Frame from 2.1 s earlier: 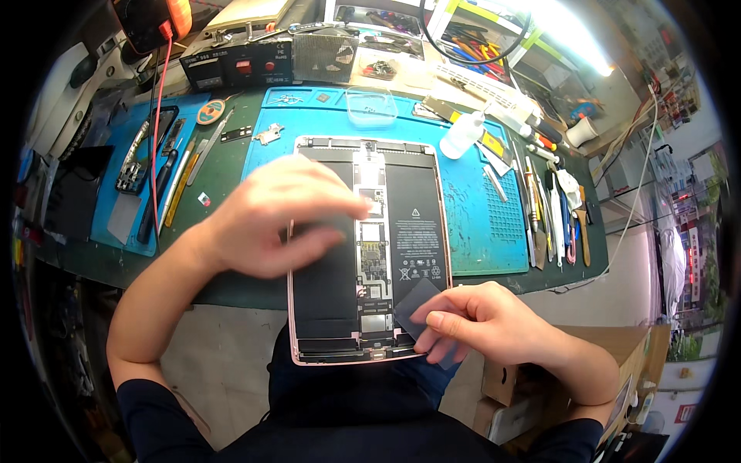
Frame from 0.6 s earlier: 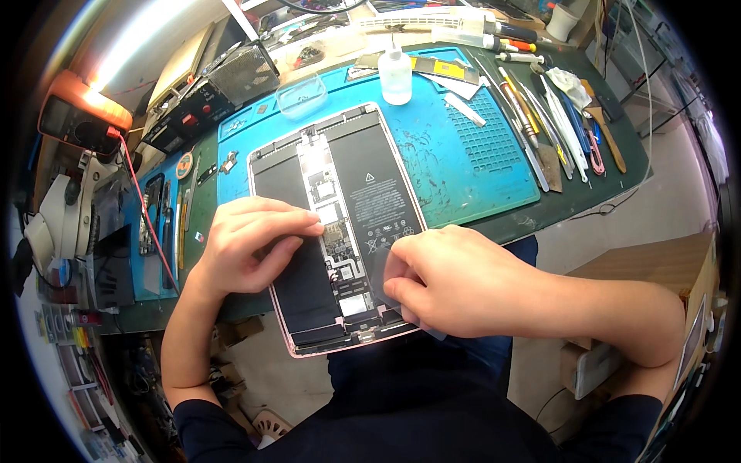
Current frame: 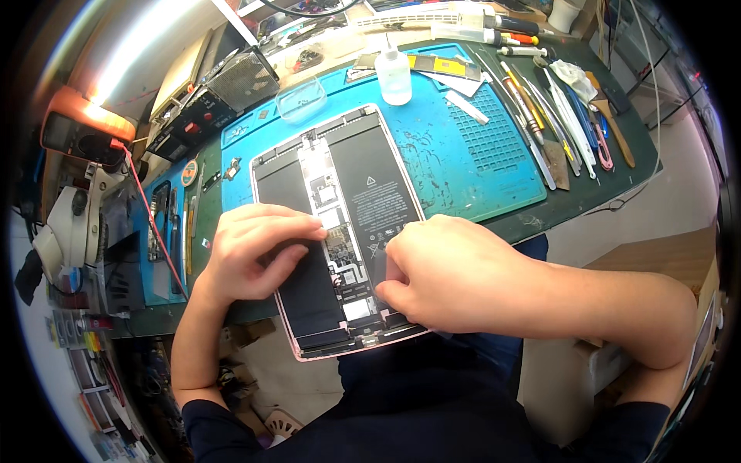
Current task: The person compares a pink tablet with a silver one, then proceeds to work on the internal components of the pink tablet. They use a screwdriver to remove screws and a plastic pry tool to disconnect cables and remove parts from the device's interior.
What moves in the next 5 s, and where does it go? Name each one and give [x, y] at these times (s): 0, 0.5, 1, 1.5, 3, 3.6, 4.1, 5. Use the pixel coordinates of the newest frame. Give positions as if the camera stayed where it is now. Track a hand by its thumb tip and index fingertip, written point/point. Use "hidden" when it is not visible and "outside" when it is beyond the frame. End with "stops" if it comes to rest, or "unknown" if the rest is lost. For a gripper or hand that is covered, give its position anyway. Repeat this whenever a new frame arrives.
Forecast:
opened pink tablet: [339, 229] [339, 229] [339, 229] [339, 229] [339, 229] [339, 229] [345, 225] [371, 228]
translucent plastic pry card: [426, 318] [424, 312] [415, 302] [448, 255] stops
metal tweezers: [531, 108] [531, 108] [531, 108] [531, 108] [531, 108] [531, 108] [530, 151] [418, 282]
left hand: [304, 255]/[316, 227] [343, 374]/[332, 310] [310, 331]/[323, 310] [362, 357]/[359, 333] [315, 325]/[320, 309] [349, 378]/[330, 318] [344, 350]/[339, 309] [354, 313]/[368, 287]
right hand: [396, 286]/[418, 294] [398, 285]/[426, 298] [382, 267]/[431, 295] [419, 95]/[437, 40] [551, 92]/[549, 81] [545, 107]/[557, 107] [547, 181]/[531, 153] [421, 286]/[420, 279]

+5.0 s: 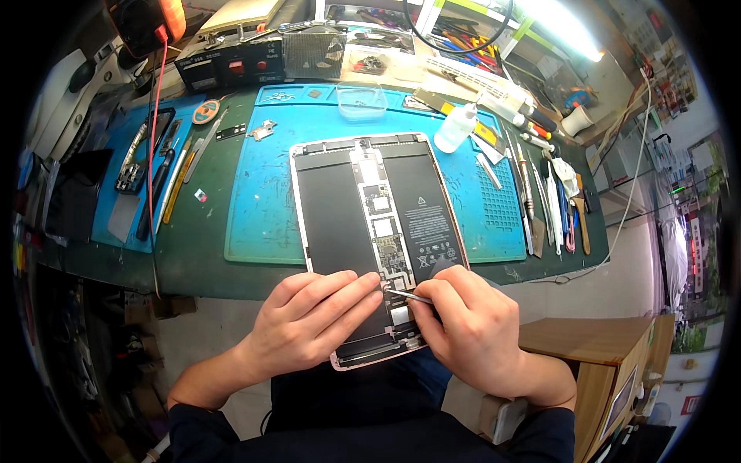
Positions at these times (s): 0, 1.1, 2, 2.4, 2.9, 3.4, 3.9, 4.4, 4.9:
opened pink tablet: [386, 241] [385, 241] [386, 241] [387, 240] [381, 240] [375, 240] [368, 237] [371, 236] [380, 238]
metal tweezers: [419, 299] [406, 299] [400, 291] [409, 296] [409, 295] [419, 303] [429, 309] [429, 308] [435, 311]
left hand: [349, 315]/[371, 293] [349, 314]/[371, 294] [348, 313]/[370, 294] [340, 323]/[374, 294] [358, 299]/[398, 255] [368, 293]/[417, 260] [356, 290]/[410, 262] [356, 300]/[403, 269] [344, 304]/[416, 288]
right hand: [421, 302]/[426, 296] [423, 310]/[430, 317] [421, 304]/[425, 308] [415, 301]/[427, 303] [416, 304]/[429, 302] [441, 319]/[449, 316] [448, 321]/[461, 322] [448, 320]/[460, 321] [452, 324]/[464, 324]

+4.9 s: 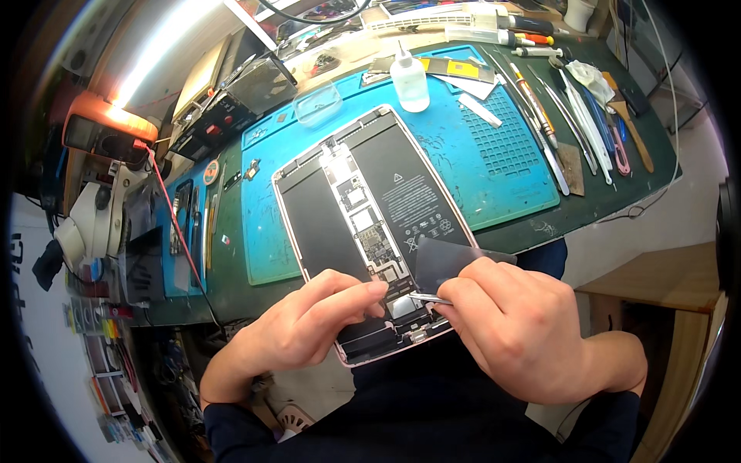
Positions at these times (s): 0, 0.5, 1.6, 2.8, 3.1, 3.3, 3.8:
metal tweezers: [435, 299] [449, 301] [416, 317] [441, 308] [444, 306] [447, 281] [479, 360]
left hand: [345, 304]/[388, 281] [374, 329]/[380, 303] [387, 326]/[382, 318] stops
right hand: [463, 310]/[472, 309] [464, 312]/[468, 302] [446, 316]/[437, 308] [468, 304]/[456, 297] [466, 302]/[452, 293] [462, 296]/[450, 283] [450, 372]/[430, 341]

